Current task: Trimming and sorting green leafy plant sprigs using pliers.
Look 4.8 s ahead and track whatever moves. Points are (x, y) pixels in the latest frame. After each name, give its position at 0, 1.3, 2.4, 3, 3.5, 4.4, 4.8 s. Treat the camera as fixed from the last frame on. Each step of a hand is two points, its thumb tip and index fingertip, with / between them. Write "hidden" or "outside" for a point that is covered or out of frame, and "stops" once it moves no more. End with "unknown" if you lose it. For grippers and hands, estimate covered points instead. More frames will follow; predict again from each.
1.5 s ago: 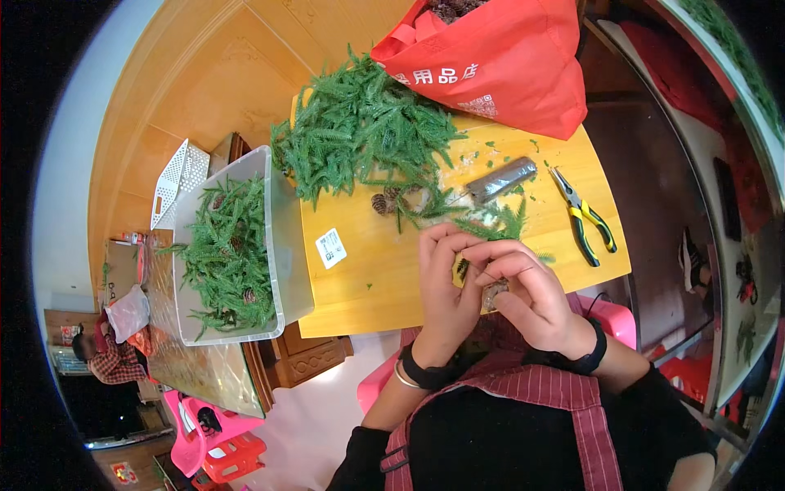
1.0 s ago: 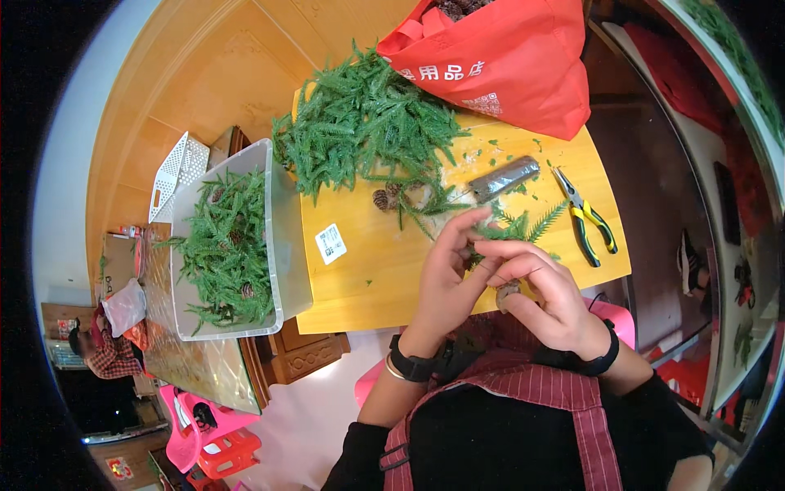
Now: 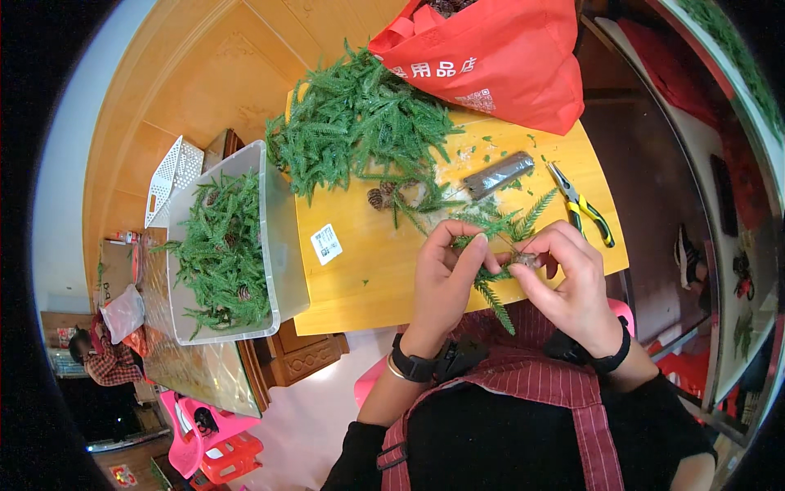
green sprig bunch with pine cone: (502, 253) (502, 243) (492, 238) (494, 236) (498, 235) (499, 246) (501, 271)
left hand: (482, 241)/(481, 233) (495, 252)/(487, 239) (484, 245)/(478, 226) (480, 246)/(479, 236) (497, 255)/(488, 226) (500, 272)/(487, 255) (494, 298)/(503, 285)
right hand: (517, 268)/(528, 252) (515, 263)/(530, 251) (507, 247)/(514, 230) (505, 250)/(509, 228) (511, 253)/(514, 230) (512, 266)/(533, 240) (535, 267)/(522, 250)

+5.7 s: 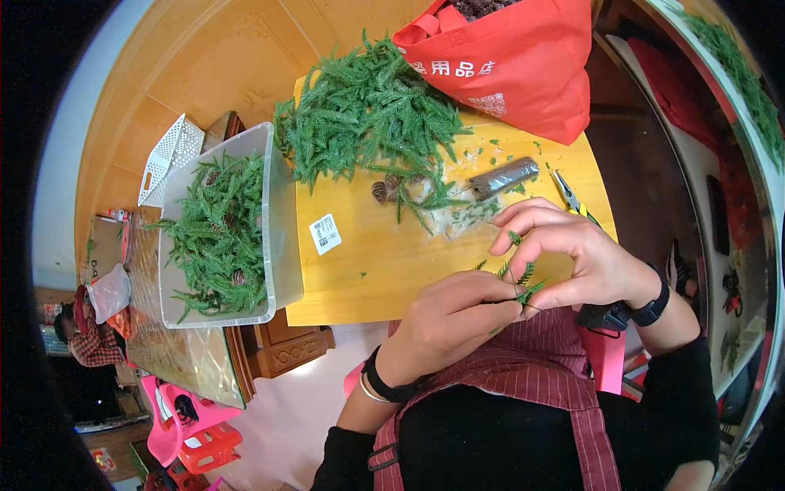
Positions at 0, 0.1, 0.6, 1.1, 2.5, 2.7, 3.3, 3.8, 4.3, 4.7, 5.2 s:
green sprig bunch with pine cone: (520, 292) (520, 293) (522, 301) (520, 308) (519, 319) (521, 318) (505, 316) (482, 333) (484, 345) (482, 351) (486, 355)
yellow and black needle-nose pliers: (574, 207) (574, 207) (574, 207) (574, 207) (574, 207) (574, 207) (576, 212) (592, 243) (568, 298) stops
left hand: (514, 320)/(514, 307) (512, 319)/(513, 309) (510, 324)/(514, 313) (511, 331)/(516, 325) (513, 327)/(506, 309) (517, 330)/(512, 314) (496, 313)/(477, 291) (473, 326)/(467, 295) (473, 337)/(471, 307) (474, 345)/(472, 313) (482, 349)/(477, 316)
right hand: (528, 320)/(520, 278) (528, 320)/(522, 280) (535, 321)/(531, 293) (537, 326)/(540, 306) (540, 310)/(532, 291) (533, 299)/(535, 290) (582, 249)/(590, 208) (610, 272)/(606, 283) (592, 338)/(602, 308) (593, 324)/(609, 298) (588, 326)/(601, 301)

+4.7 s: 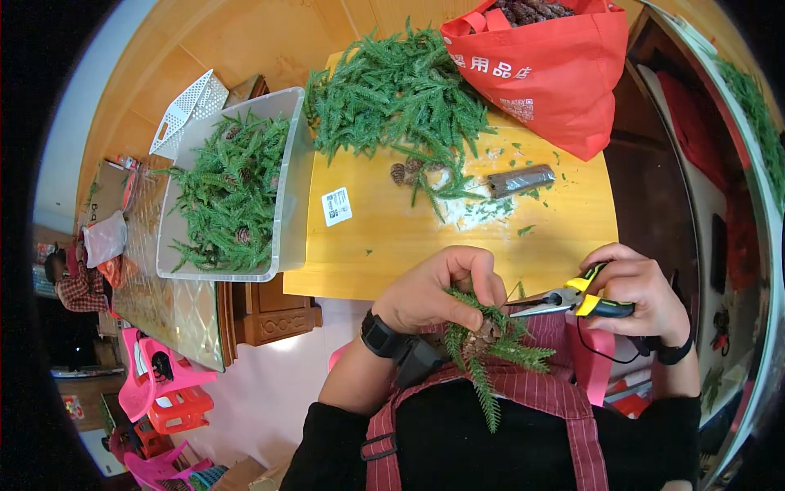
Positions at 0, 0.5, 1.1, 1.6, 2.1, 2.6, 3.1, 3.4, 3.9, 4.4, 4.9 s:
green sprig bunch with pine cone: (485, 336) (487, 341) (495, 333) (501, 263) (506, 325) (499, 348) (498, 281) (500, 304) (493, 344) (490, 343) (494, 349)
yellow and black needle-nose pliers: (575, 298) (570, 300) (574, 294) (573, 272) (579, 284) (569, 292) (580, 270) (580, 273) (570, 283) (591, 258) (568, 285)
left hand: (479, 328)/(478, 299) (485, 334)/(482, 303) (488, 330)/(483, 296) (498, 271)/(493, 263) (497, 328)/(486, 294) (489, 343)/(489, 307) (494, 303)/(491, 282) (490, 304)/(476, 283) (484, 333)/(484, 297) (476, 339)/(478, 304) (483, 346)/(488, 310)
right hand: (590, 330)/(607, 307) (585, 331)/(600, 308) (581, 326)/(600, 300) (582, 318)/(601, 294) (592, 327)/(597, 294) (583, 330)/(587, 297) (588, 313)/(609, 287) (591, 322)/(606, 290) (587, 328)/(588, 292) (607, 304)/(619, 273) (584, 323)/(587, 291)

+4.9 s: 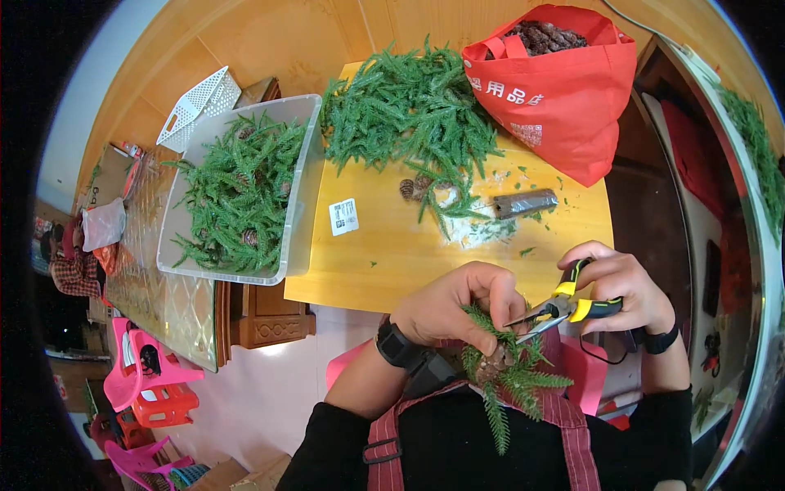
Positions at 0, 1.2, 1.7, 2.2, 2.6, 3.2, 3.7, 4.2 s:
green sprig bunch with pine cone: (500, 361) (504, 347) (504, 297) (503, 350) (498, 361) (495, 360) (503, 265) (500, 322)
yellow and black needle-nose pliers: (569, 304) (571, 295) (578, 285) (577, 292) (572, 298) (576, 299) (577, 268) (576, 271)
left hand: (491, 357)/(496, 325) (495, 341)/(494, 310) (499, 313)/(489, 293) (491, 341)/(491, 310) (487, 353)/(496, 324) (483, 351)/(491, 324) (496, 282)/(493, 273) (493, 313)/(481, 282)
right hand: (582, 340)/(586, 311) (584, 339)/(592, 305) (588, 331)/(605, 301) (587, 336)/(596, 304) (580, 334)/(599, 302) (580, 326)/(596, 300) (581, 319)/(603, 293) (585, 317)/(599, 286)

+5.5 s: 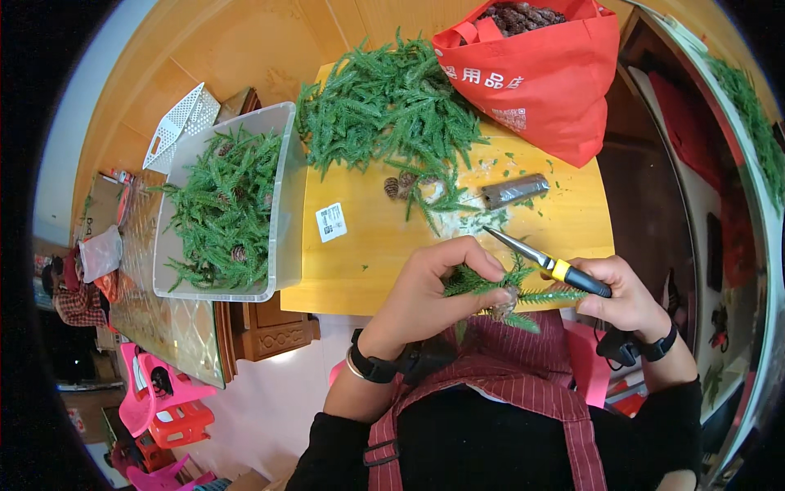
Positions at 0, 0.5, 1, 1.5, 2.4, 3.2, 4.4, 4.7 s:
green sprig bunch with pine cone: (505, 292) (515, 291) (524, 290) (507, 286) (498, 332) (490, 339) (494, 267) (495, 267)
yellow and black needle-nose pliers: (553, 265) (559, 265) (560, 263) (561, 239) (568, 279) (567, 282) (581, 265) (573, 266)
right hand: (571, 308)/(559, 287) (579, 303)/(568, 297) (574, 302)/(578, 300) (582, 283)/(577, 273) (585, 330)/(598, 297) (576, 322)/(591, 292) (592, 316)/(599, 290) (587, 318)/(592, 290)

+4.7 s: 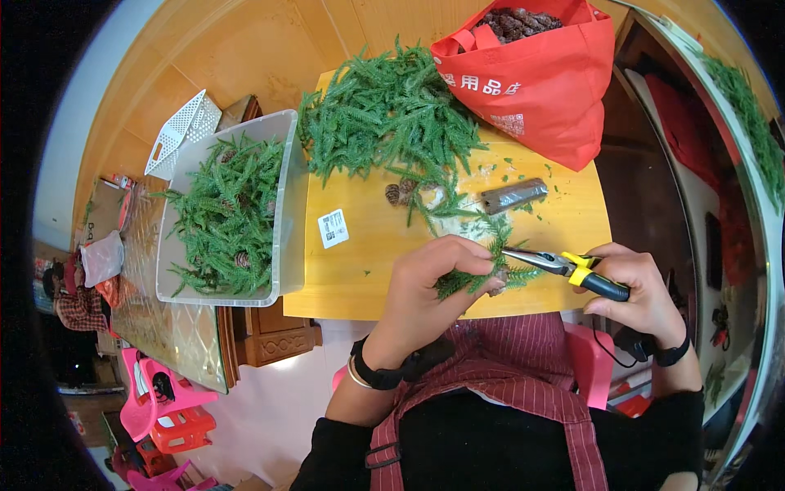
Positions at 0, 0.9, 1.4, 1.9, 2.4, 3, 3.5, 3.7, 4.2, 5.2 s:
green sprig bunch with pine cone: (495, 270) (502, 283) (496, 271) (502, 285) (512, 294) (491, 270) (491, 270) (490, 272) (497, 274) (499, 280)
yellow and black needle-nose pliers: (572, 268) (584, 285) (578, 271) (585, 291) (588, 304) (580, 262) (576, 269) stops
left hand: (490, 287)/(484, 271) (490, 301)/(489, 292) (490, 291)/(482, 280) (497, 299)/(498, 288) (505, 304)/(517, 292) (489, 283)/(488, 261) (485, 282)/(488, 267) (487, 283)/(490, 268) (491, 287)/(497, 274) (500, 290)/(501, 276)
right hand: (586, 318)/(591, 291) (607, 325)/(630, 295) (598, 320)/(629, 284) (616, 323)/(613, 305) (626, 326)/(617, 332) (593, 322)/(611, 280) (592, 308)/(611, 276) (594, 305)/(617, 279) (596, 313)/(628, 286) (595, 304)/(620, 275)

